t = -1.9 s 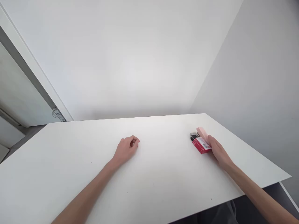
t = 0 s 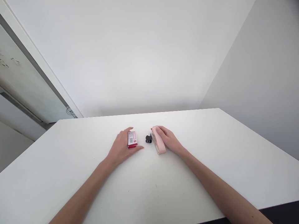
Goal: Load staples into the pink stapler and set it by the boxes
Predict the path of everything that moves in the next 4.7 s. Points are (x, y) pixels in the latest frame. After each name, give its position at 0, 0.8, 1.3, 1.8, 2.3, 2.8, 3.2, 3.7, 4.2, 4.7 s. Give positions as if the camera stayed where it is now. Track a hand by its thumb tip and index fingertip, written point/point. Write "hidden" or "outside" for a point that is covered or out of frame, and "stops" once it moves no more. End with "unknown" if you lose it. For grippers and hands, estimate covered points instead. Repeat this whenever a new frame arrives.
pink stapler: (158, 140) (159, 141) (159, 141) (160, 142) (160, 141) (159, 141) (159, 142) (154, 139) stops
red and white staple box: (132, 138) (97, 142) (79, 155) (80, 157) (80, 160) stops
red and white staple box: (133, 146) (99, 149) (93, 153) stops
red and white staple box: (133, 147) (105, 149) (102, 149) stops
black binder clips: (149, 139) (149, 139) (149, 139) (149, 139) (150, 140) (137, 137) (124, 138) (105, 140) stops
left hand: (142, 147)/(133, 129) (107, 145)/(95, 131) (89, 157)/(78, 142) (104, 155)/(95, 137) (150, 148)/(155, 136) (139, 142)/(141, 135) (114, 139)/(116, 138) (128, 138)/(130, 131) (148, 145)/(148, 146) (150, 147)/(149, 147)
right hand: (158, 128)/(152, 128) (158, 129)/(153, 131) (159, 129)/(154, 132) (159, 130)/(154, 132) (159, 129)/(153, 130) (158, 129)/(153, 130) (158, 130)/(153, 131) (152, 143)/(149, 138) (150, 146)/(148, 143) (151, 144)/(148, 141)

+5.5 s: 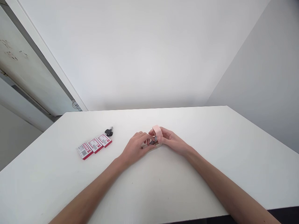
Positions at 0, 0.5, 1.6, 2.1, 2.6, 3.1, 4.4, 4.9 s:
pink stapler: (157, 134) (158, 135) (161, 129) (163, 126) (158, 127) (154, 129) (131, 122) (111, 116)
small silver staple strip: hidden hidden hidden hidden hidden (153, 138) (164, 122) (165, 123)
left hand: (156, 146)/(155, 143) (154, 145)/(151, 146) (146, 132)/(143, 129) (147, 132)/(143, 129) (148, 133)/(144, 130) (151, 136)/(148, 131) (137, 132)/(140, 125) (127, 128)/(124, 120)
right hand: (158, 137)/(150, 135) (158, 138)/(150, 134) (160, 129)/(157, 126) (162, 126)/(162, 123) (159, 131)/(158, 120) (153, 141)/(151, 138) (166, 123)/(163, 125) (168, 122)/(165, 125)

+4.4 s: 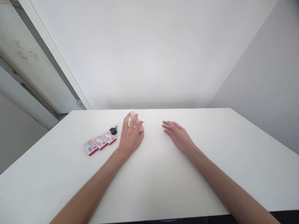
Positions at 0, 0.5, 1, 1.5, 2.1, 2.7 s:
pink stapler: (135, 121) (117, 115) (120, 120) stops
small silver staple strip: (168, 122) (169, 122) (156, 133) (149, 133) (128, 132) (106, 131)
left hand: (141, 130)/(144, 124) (131, 127)/(128, 119) (154, 138)/(154, 131) (150, 135)/(149, 133) (104, 128)/(102, 129) (130, 143)/(125, 148)
right hand: (170, 122)/(166, 124) (172, 122)/(168, 125) (159, 131)/(158, 136) (158, 133)/(156, 138) (158, 133)/(157, 139) (158, 133)/(157, 140)

